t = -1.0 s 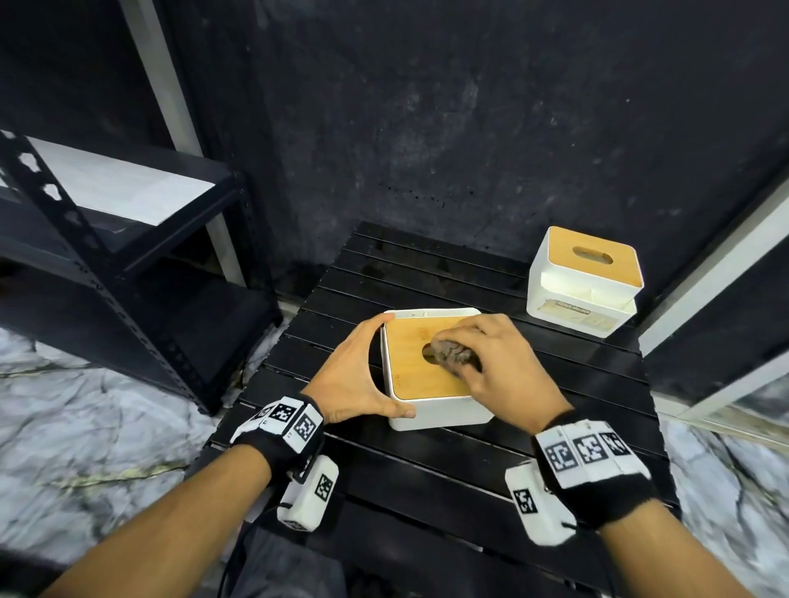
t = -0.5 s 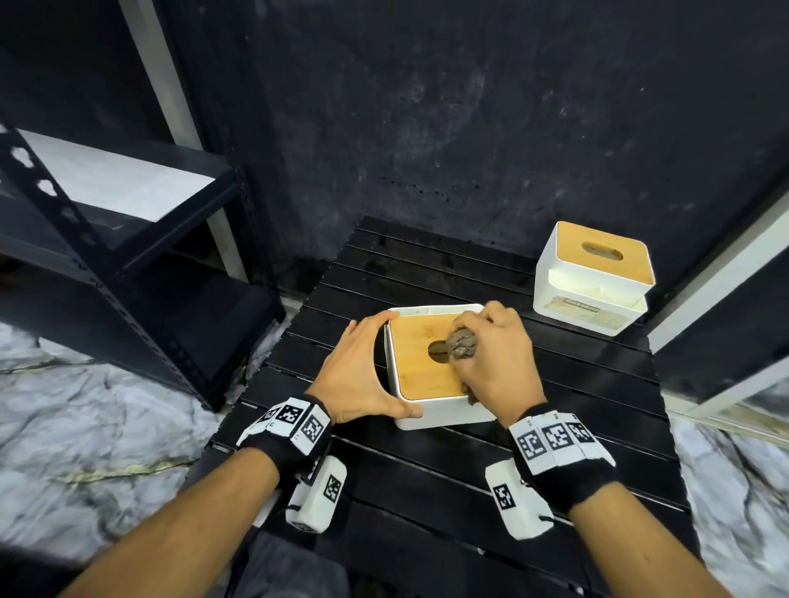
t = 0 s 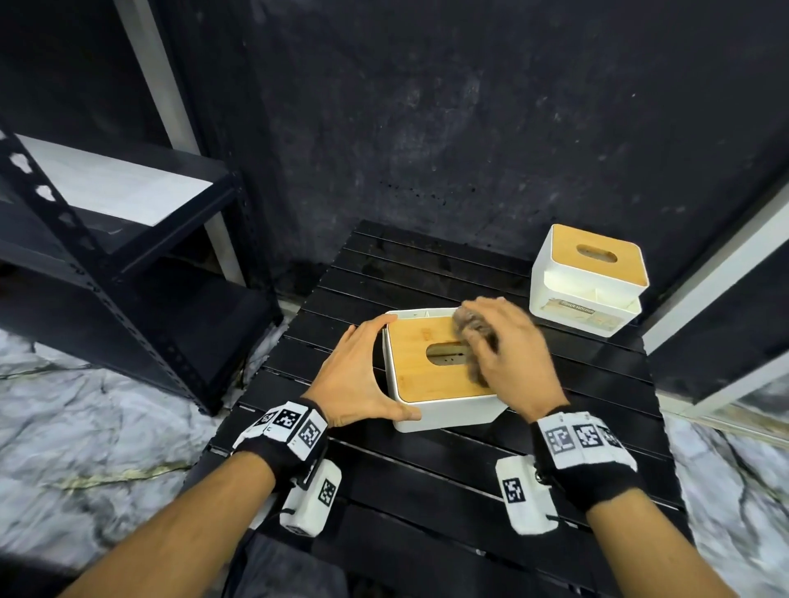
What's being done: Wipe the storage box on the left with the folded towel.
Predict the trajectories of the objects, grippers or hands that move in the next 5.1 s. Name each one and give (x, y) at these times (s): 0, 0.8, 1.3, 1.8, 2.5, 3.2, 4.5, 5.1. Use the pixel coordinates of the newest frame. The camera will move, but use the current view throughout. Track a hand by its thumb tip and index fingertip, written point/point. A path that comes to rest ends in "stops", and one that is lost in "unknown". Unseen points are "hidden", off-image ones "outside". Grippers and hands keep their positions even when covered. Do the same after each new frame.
white storage box with wooden lid: (440, 367) (449, 362) (445, 352) (431, 335) (433, 329) (413, 298) (413, 234) (414, 233)
gray-brown mottled towel: (471, 330) (539, 386) (522, 435) (529, 424) stops
left hand: (420, 416)/(393, 314) (421, 410)/(392, 312) (433, 393)/(386, 302) (429, 397)/(380, 308) (407, 321)/(409, 274) (387, 331)/(388, 274) (388, 257)/(391, 218) (386, 254)/(387, 206)
right hand: (470, 331)/(467, 302) (545, 388)/(540, 355) (516, 392)/(528, 361) (418, 364)/(449, 328) (408, 369)/(430, 334) (433, 344)/(441, 297) (437, 268)/(441, 230) (438, 264)/(452, 221)

